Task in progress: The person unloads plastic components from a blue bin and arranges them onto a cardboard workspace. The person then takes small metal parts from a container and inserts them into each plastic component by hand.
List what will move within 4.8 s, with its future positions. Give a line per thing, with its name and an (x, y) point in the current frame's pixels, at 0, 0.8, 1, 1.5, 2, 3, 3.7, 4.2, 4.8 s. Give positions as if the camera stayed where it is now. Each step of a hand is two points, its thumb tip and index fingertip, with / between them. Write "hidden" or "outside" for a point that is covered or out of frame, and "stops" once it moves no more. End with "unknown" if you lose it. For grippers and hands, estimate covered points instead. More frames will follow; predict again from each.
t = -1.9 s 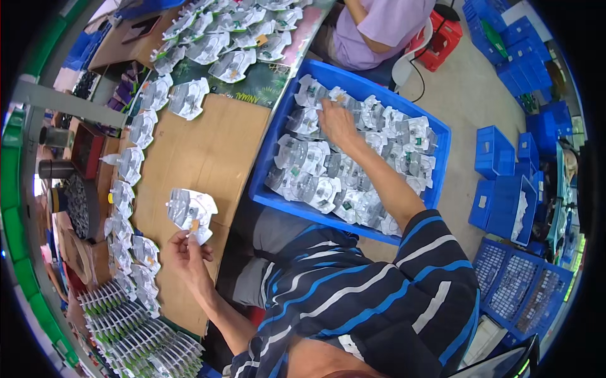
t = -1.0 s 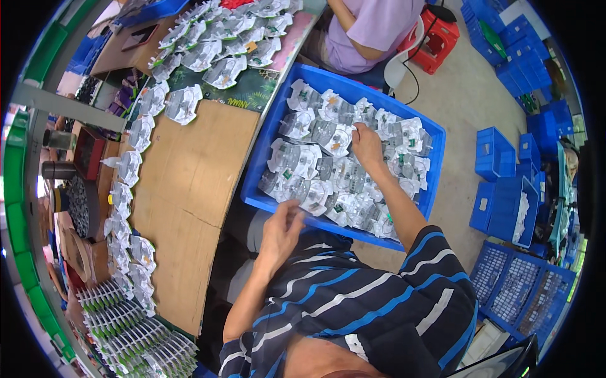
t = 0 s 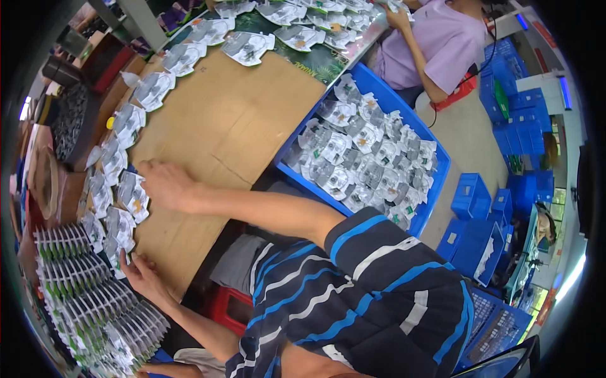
white and grey plastic component with orange insert: (134, 196) (304, 144) (330, 142) (318, 134) stops
white and grey plastic component: (119, 232) (141, 220) (141, 217) (148, 217) (304, 149) (340, 153) stops
white and grey plastic component: (116, 257) (116, 257) (116, 257) (116, 257) (116, 257) (116, 257) (116, 257) (116, 257) (137, 236)
left hand: (132, 254)/(122, 248) (151, 239)/(152, 237) (149, 236)/(144, 237) (154, 244)/(145, 232) (271, 158)/(278, 138) (327, 151)/(337, 138) (338, 214)/(341, 204) (218, 239)/(214, 230) (119, 267)/(113, 266)
right hand: (147, 187)/(149, 173) (321, 167)/(320, 155) (327, 163)/(327, 159) (303, 145)/(304, 141) (324, 179)/(313, 178) (332, 163)/(327, 165) (352, 175)/(347, 171) (239, 195)/(233, 192) (150, 220)/(143, 213)

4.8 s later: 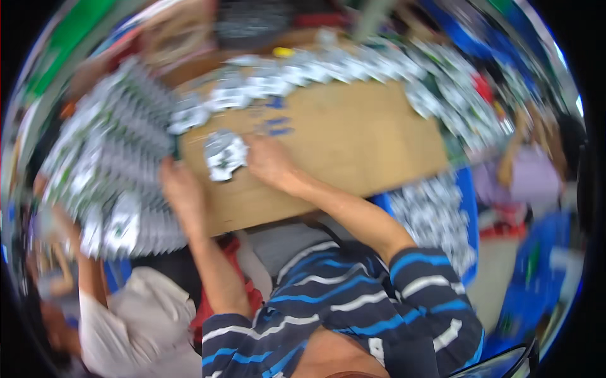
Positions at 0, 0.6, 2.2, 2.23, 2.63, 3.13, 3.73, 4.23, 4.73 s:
white and grey plastic component: (225, 154) (406, 214) (401, 231) stops
white and grey plastic component: (189, 113) (167, 114) (441, 211) (445, 208) (444, 192) (450, 189) stops
white and grey plastic component: (422, 99) (422, 99) (422, 99) (422, 99) (422, 99) (418, 96) (463, 189) (455, 210) (456, 212)
white and grey plastic component: (230, 93) (230, 93) (230, 93) (230, 93) (230, 93) (230, 93) (205, 86) (194, 94) (388, 167)
left hand: (179, 164)/(170, 158) (152, 129)/(159, 134) (395, 225)/(399, 211) (394, 225)/(398, 212) (391, 220)/(391, 207) (224, 120)/(208, 115) (185, 95)/(188, 102) (180, 107)/(181, 111) (346, 165)/(346, 163)
right hand: (251, 151)/(246, 141) (427, 217)/(423, 208) (453, 221)/(446, 223) (456, 216)/(450, 220) (456, 196)/(455, 202) (412, 121)/(419, 112) (452, 209)/(454, 209) (446, 225)/(447, 223) (468, 254)/(469, 255)

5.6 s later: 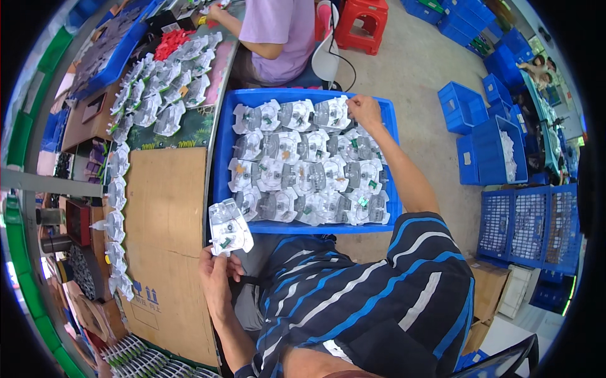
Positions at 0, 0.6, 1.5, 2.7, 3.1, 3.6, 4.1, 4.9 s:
white and grey plastic component: (229, 227) (271, 190) (356, 113) hidden (358, 115) stops
white and grey plastic component with orange insert: (121, 285) (121, 285) (121, 285) (140, 293) (150, 275) (259, 165) (254, 145) (253, 140)
white and grey plastic component: (116, 257) (116, 257) (116, 257) (116, 257) (116, 257) (117, 253) (119, 271) (256, 176)
left hand: (221, 253)/(223, 248) (266, 216)/(267, 213) (249, 250)/(252, 243) (152, 306)/(158, 303) (166, 296)/(168, 288) (120, 263)/(127, 263) (127, 289)/(131, 286) (237, 188)/(236, 179)
right hand: (347, 101)/(349, 104) (314, 169)/(313, 158) (372, 102)/(375, 99) (133, 261)/(130, 248) (166, 265)/(155, 254) (270, 179)/(272, 172) (258, 161)/(264, 155) (279, 198)/(269, 190)

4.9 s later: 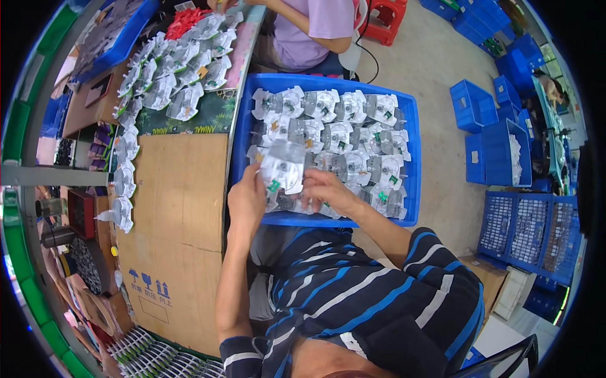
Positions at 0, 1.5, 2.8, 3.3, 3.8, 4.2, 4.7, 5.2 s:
white and grey plastic component with orange insert: (122, 214) (182, 197) hidden hidden hidden hidden hidden hidden
white and grey plastic component with orange insert: (124, 180) (124, 180) (124, 180) (131, 182) (272, 190) (290, 160) (288, 163) hidden
left hand: (259, 177)/(258, 167) (169, 219)/(166, 211) (164, 198)/(169, 201) (133, 198)/(141, 199) (279, 212)/(273, 209) (291, 208)/(277, 196) (291, 210)/(281, 200) (276, 239)/(269, 230)
right hand: (304, 189)/(293, 180) (251, 215)/(249, 217) (323, 163)/(313, 169) (276, 227)/(272, 232) (300, 184)/(297, 174) (306, 147)/(308, 139) (286, 156)/(285, 146) (142, 124)/(154, 133)

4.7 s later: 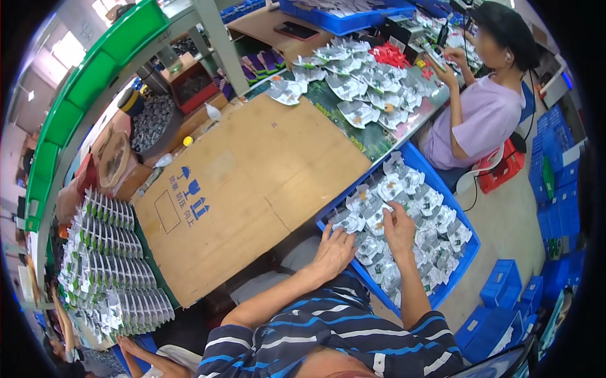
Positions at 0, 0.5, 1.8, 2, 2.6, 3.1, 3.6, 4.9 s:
white and grey plastic component: (286, 91) (286, 92) (399, 240) hidden hidden hidden hidden hidden
stack of white plastic components: (140, 312) (140, 312) (140, 312) (140, 312) (140, 312) (141, 306) (163, 207) (161, 170)
left hand: (353, 249)/(354, 236) (330, 259)/(332, 248) (339, 273)/(343, 265) (327, 270)/(330, 261) (197, 318)/(192, 314) (176, 315)/(178, 310) (193, 237)/(192, 231) (168, 192)/(171, 191)
right hand: (386, 211)/(389, 204) (305, 87)/(306, 102) (412, 237)/(415, 241) (407, 230)/(412, 228) (152, 311)/(134, 298) (139, 316)/(126, 310) (148, 198)/(133, 195) (159, 166)/(149, 169)

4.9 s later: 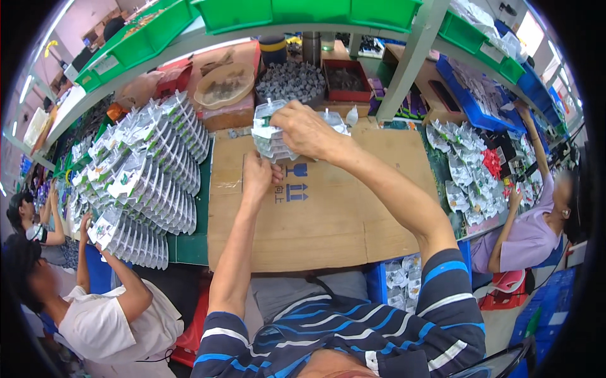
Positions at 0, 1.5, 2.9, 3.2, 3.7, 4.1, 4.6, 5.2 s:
stack of white plastic components: (276, 130) (328, 138) (328, 144) stops
white and grey plastic component: hidden (245, 148) (220, 156) (225, 153) stops
white and grey plastic component: hidden (284, 142) (284, 142) (284, 142) (285, 143) (292, 168) (393, 190) (407, 179)
white and grey plastic component: hidden hidden (392, 138) (425, 144) (419, 144) stops
left hand: (266, 154)/(268, 155) (226, 160)/(228, 152) (207, 169)/(200, 160) (269, 155)/(261, 148) (267, 151)/(265, 151) (270, 181)/(268, 181) (377, 200)/(373, 199) (335, 252)/(339, 244)
right hand: (288, 130)/(276, 124) (352, 135)/(347, 131) (411, 141)/(407, 136) (440, 146)/(438, 144) (394, 144)/(395, 140) (353, 149)/(353, 143) (445, 189)/(442, 185) (415, 203)/(416, 202)

